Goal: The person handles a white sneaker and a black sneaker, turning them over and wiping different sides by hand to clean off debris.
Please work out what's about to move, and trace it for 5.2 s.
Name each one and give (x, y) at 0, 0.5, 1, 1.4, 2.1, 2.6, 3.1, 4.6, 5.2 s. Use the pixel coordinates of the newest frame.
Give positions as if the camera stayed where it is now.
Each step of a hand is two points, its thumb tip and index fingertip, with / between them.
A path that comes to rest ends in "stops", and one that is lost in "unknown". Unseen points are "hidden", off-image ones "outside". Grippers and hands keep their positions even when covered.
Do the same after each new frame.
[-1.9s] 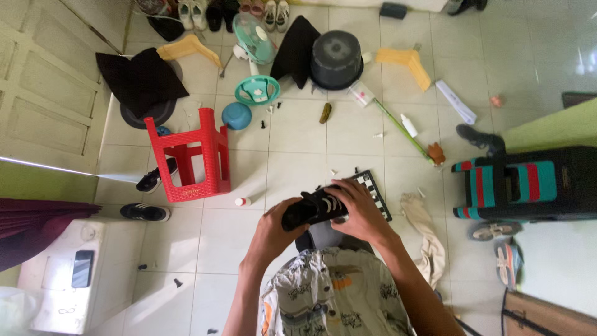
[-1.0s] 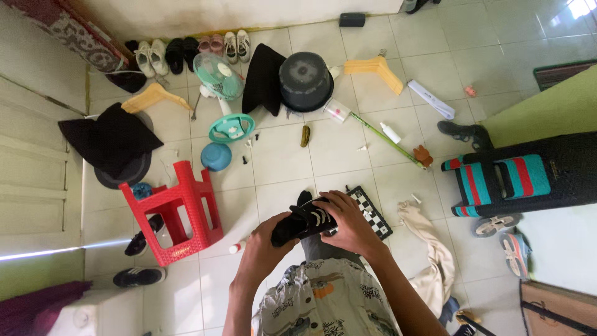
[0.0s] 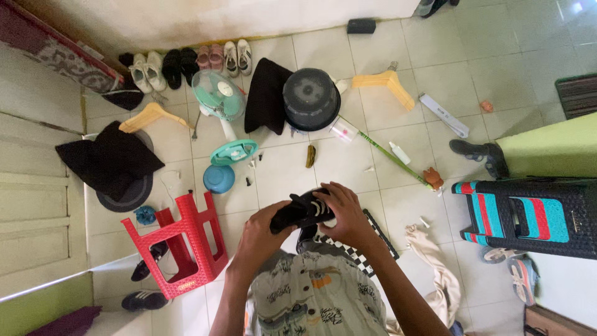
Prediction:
black sneaker with white laces: (304, 211) (313, 166) (312, 124) (301, 96) (279, 65) (270, 45) (273, 19) outside outside
left hand: (295, 226)/(288, 202) (300, 181)/(292, 159) (299, 138)/(292, 118) (291, 111)/(286, 92) (270, 79)/(265, 57) (266, 60)/(257, 41) (269, 36)/(258, 21) (277, 20)/(270, 14) (274, 28)/(269, 20)
right hand: (320, 226)/(315, 194) (325, 183)/(331, 154) (328, 138)/(332, 117) (296, 97)/(304, 88) (280, 68)/(284, 60) (271, 48)/(274, 41) (273, 22)/(273, 14) (279, 6)/(275, 2) (277, 5)/outside

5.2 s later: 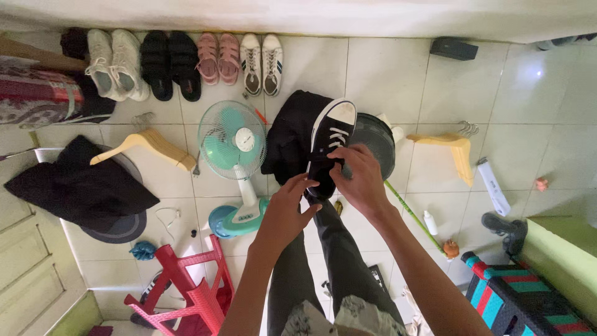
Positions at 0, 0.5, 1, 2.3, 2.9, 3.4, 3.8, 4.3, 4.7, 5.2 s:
black sneaker with white laces: (329, 147) (307, 121) (303, 117) (295, 113) (299, 106) (301, 104) (301, 102) (301, 102) stops
left hand: (321, 209)/(316, 183) (307, 174)/(306, 161) (299, 164)/(299, 156) (299, 147)/(294, 138) (302, 136)/(298, 128) (303, 127)/(298, 119) (303, 127)/(299, 120) (303, 129)/(300, 123) (303, 129)/(300, 121) (301, 128)/(298, 117)
right hand: (336, 166)/(332, 155) (315, 139)/(310, 130) (309, 130)/(305, 119) (305, 135)/(309, 129) (308, 124)/(312, 117) (310, 118)/(314, 112) (310, 116)/(313, 109) (312, 115)/(312, 108) (312, 114)/(312, 107) (310, 111)/(313, 106)

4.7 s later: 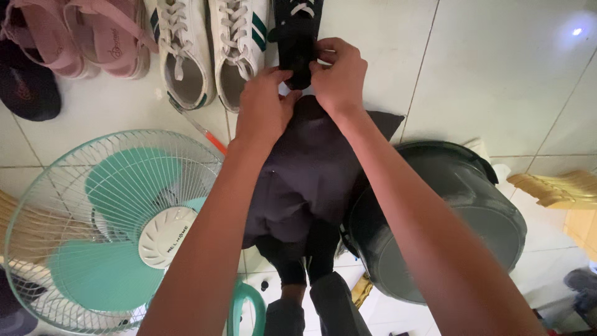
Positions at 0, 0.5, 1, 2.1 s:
left hand: (296, 95)/(290, 77) (292, 94)/(284, 67) (285, 106)/(273, 84) (409, 330)/(373, 262)
right hand: (317, 61)/(316, 44) (314, 55)/(319, 44) (335, 85)/(333, 82) (482, 326)/(398, 226)

